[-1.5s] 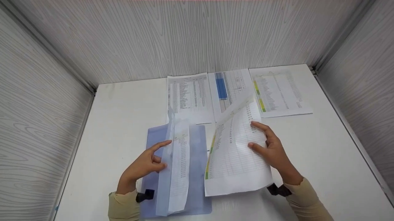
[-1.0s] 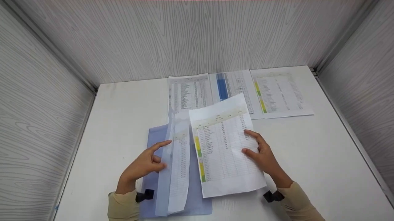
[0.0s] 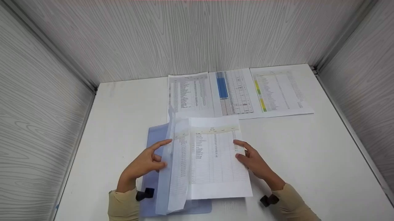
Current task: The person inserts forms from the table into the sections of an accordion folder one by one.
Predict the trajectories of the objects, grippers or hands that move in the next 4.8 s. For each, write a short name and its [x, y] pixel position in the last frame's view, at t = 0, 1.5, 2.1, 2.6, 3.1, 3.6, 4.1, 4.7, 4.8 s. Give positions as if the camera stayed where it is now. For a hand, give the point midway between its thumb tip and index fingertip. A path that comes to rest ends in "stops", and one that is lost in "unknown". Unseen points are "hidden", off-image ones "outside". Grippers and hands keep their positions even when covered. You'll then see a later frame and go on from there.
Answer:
printed form with yellow-green stripe: [214, 157] [204, 159] [193, 159] [187, 159] [188, 159] [186, 160] [184, 159] stops
right hand: [231, 145] [220, 145] [203, 145] [196, 145] [201, 148] [200, 149] [195, 149] stops

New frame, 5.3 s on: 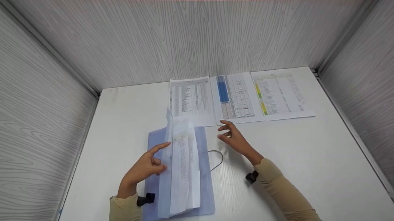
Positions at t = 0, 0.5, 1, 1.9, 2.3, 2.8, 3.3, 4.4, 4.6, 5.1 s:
printed table form with blue band: [234, 98] [234, 98] [234, 98] [234, 98] [236, 101] [238, 111] [237, 113] [238, 115] [238, 117] [237, 120]
right hand: [216, 125] [226, 122] [233, 121] [237, 127] [238, 131] [241, 141] [246, 136] [252, 128] [253, 130] [253, 131]

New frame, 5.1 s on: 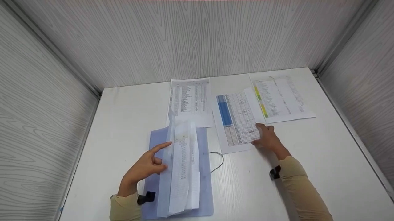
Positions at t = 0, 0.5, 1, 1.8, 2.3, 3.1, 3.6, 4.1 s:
printed table form with blue band: [238, 119] [236, 121] [239, 122] [253, 124] [253, 119] [233, 120] [224, 124] [219, 135]
right hand: [253, 131] [254, 129] [258, 130] [272, 133] [276, 131] [254, 132] [244, 135] [239, 145]

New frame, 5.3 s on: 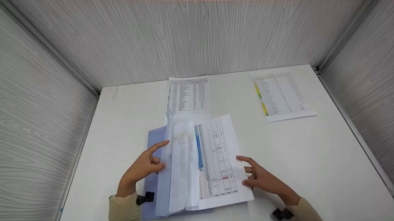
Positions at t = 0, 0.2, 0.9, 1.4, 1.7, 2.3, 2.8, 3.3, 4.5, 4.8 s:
printed table form with blue band: [215, 162] [209, 162] [209, 159] [200, 159] [199, 160] [202, 161] [192, 161] [187, 162] [184, 163] [184, 163]
right hand: [236, 166] [232, 165] [233, 159] [224, 163] [220, 156] [219, 146] [211, 147] [202, 150] [199, 153] [199, 155]

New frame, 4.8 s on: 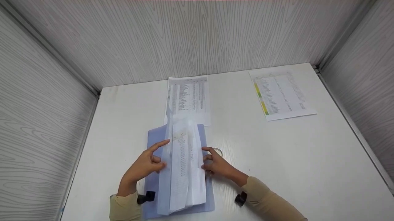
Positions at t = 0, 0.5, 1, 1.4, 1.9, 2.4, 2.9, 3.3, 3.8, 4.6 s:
printed form with yellow-green stripe: [281, 93] [281, 93] [281, 93] [281, 93] [281, 93] [281, 93] [281, 93] [283, 94] [279, 100] [263, 115]
right hand: [199, 154] [198, 158] [206, 148] [219, 138] [243, 123] [259, 120] [268, 120] [269, 121] [263, 129] [252, 150]

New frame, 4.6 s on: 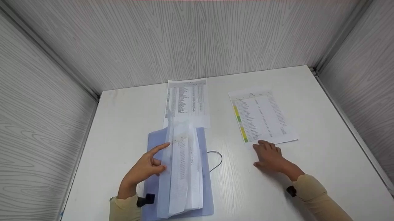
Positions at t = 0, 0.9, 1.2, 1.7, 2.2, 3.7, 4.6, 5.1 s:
printed form with yellow-green stripe: [262, 116] [260, 121] [260, 121] [259, 121] [259, 122] [261, 124] [263, 123] [260, 118]
right hand: [252, 152] [258, 140] [269, 133] [274, 126] [276, 126] [278, 128] [281, 128] [279, 124]

